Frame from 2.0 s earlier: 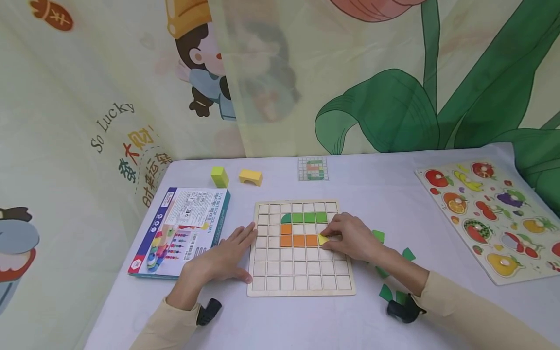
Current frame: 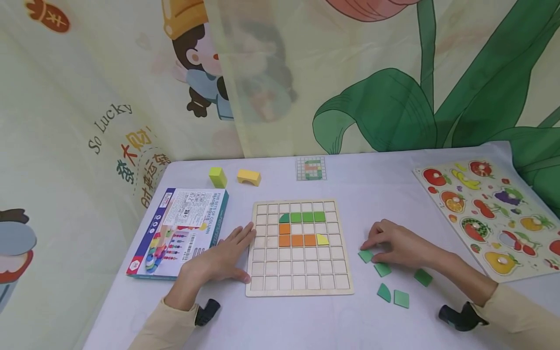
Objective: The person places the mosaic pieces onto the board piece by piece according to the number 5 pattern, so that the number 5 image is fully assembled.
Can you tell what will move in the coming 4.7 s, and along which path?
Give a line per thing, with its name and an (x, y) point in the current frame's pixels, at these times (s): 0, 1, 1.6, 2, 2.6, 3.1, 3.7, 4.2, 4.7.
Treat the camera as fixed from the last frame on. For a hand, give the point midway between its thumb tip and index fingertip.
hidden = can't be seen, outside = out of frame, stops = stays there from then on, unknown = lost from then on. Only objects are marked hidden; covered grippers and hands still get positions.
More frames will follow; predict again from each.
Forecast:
mint green square tile: (366, 256) (324, 251) stops
mint green square tile: (382, 268) (382, 268) (382, 268) (382, 268) (382, 268) (380, 266) (336, 259) (326, 264) (325, 266)
right hand: (366, 258) (324, 255) (324, 256) (354, 243) (383, 270) (380, 268) (337, 264) (327, 269) (328, 271)

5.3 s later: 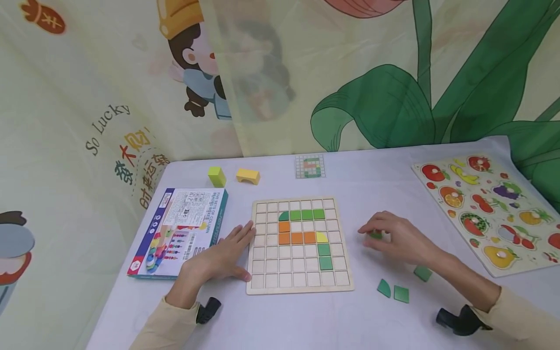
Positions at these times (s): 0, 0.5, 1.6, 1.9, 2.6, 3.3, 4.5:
green quarter-circle tile: (405, 250) (405, 250) (383, 232) (372, 229) (340, 258) (329, 275) (328, 277)
right hand: (361, 241) (403, 249) (372, 234) (364, 235) (336, 262) (327, 281) (329, 281)

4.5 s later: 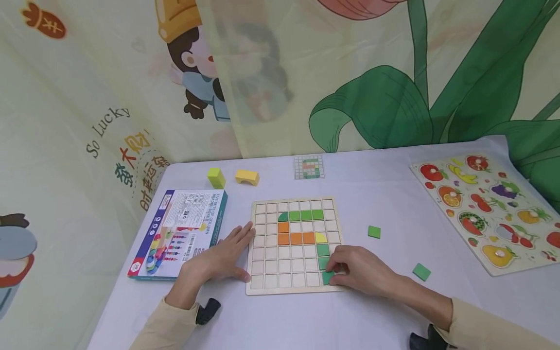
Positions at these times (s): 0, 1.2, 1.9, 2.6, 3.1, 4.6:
mint green square tile: (422, 271) (422, 271) (421, 272) (367, 257) (315, 277) (311, 277)
right hand: (328, 281) (385, 260) (422, 272) (368, 259) (318, 280) (342, 267)

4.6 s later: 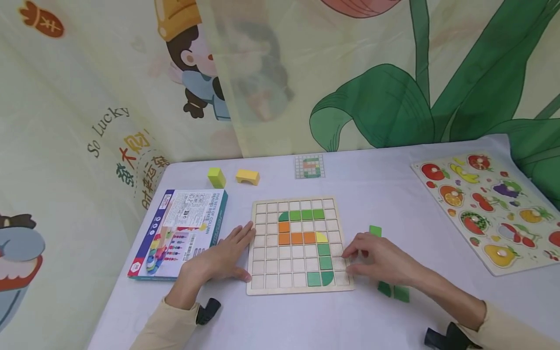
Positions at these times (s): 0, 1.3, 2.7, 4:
mint green square tile: (402, 293) (396, 280) (299, 279) (299, 278)
right hand: (343, 267) (392, 286) (297, 286) (380, 288)

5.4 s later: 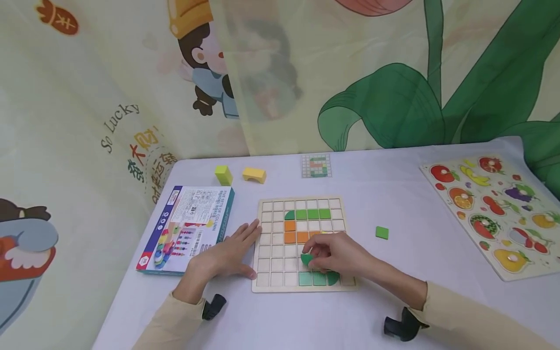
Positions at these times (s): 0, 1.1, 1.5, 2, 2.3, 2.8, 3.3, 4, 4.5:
green quarter-circle tile: (306, 259) (290, 278) stops
lime green square tile: (382, 232) (382, 232) (382, 232) (382, 232) (382, 232) (382, 232) (383, 232) (358, 231) (294, 263)
right hand: (306, 264) (291, 281) (293, 281) (295, 282) (298, 279) (357, 248) (386, 235) (359, 234) (296, 266)

